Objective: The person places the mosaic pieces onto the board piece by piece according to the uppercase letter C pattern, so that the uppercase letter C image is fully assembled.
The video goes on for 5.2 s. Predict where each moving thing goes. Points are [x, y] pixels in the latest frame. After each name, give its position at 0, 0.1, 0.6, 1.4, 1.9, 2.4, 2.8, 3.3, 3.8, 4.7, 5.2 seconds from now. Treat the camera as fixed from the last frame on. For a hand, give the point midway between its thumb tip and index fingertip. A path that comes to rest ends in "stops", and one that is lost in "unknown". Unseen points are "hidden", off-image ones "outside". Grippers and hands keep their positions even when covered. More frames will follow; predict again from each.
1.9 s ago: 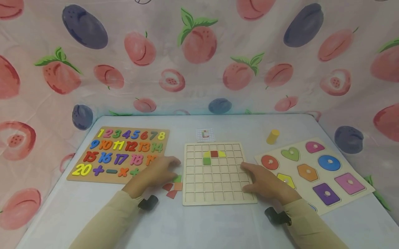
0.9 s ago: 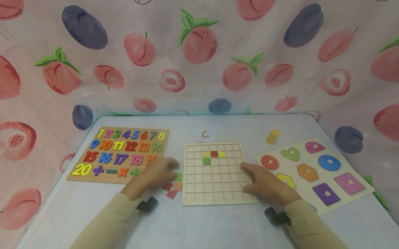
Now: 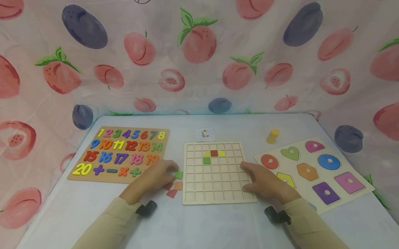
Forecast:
green square mosaic tile: [179, 175] [179, 175] [181, 171] [197, 170] [202, 169] [206, 168] stops
left hand: [178, 173] [179, 173] [181, 169] [197, 167] [202, 167] [205, 166] [206, 166] [207, 166] [208, 167] [194, 165] [182, 167]

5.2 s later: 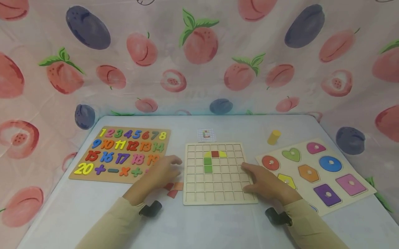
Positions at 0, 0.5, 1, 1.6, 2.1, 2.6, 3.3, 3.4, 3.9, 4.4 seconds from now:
red curved mosaic tile: [169, 187] [169, 187] [169, 187] [170, 183] [171, 179] stops
left hand: [183, 167] [173, 172] [171, 179] [174, 181] [176, 178] stops

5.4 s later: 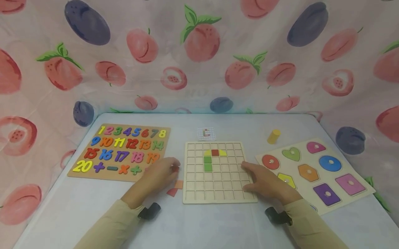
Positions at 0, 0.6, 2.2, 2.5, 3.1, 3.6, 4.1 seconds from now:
red curved mosaic tile: [175, 169] [193, 172] [208, 180] stops
left hand: [181, 170] [198, 172] [212, 176] stops

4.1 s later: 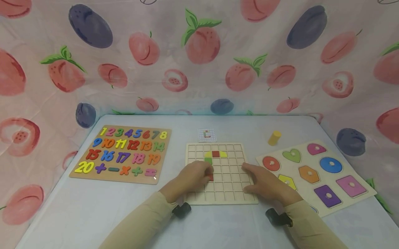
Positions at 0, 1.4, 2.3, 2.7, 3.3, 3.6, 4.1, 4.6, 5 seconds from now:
orange square mosaic tile: hidden [180, 186] [180, 186] [180, 184] [180, 181] [180, 176] [189, 173] [198, 173] [204, 175]
left hand: [212, 176] [188, 172] [181, 180] [182, 181] [180, 180] [181, 175] [190, 171] [198, 171] [205, 172]

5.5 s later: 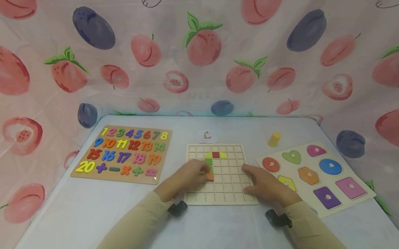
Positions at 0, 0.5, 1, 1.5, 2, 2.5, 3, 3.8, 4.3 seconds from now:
orange square mosaic tile: [209, 176] [213, 177] [216, 178] stops
left hand: [210, 175] [213, 175] [216, 176] [217, 176] [218, 176] [211, 173] [194, 172] [181, 185] [182, 184]

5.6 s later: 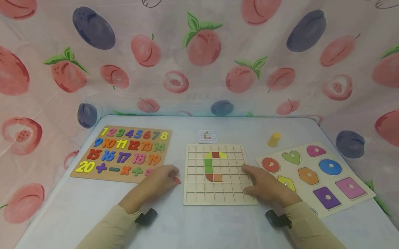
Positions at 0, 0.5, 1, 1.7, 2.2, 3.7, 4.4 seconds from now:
red tapered mosaic tile: [176, 181] [177, 178] [177, 176] [192, 171] [205, 171] [223, 176] [226, 177]
left hand: [180, 178] [180, 175] [181, 176] [196, 170] [208, 171] [227, 175] [229, 176]

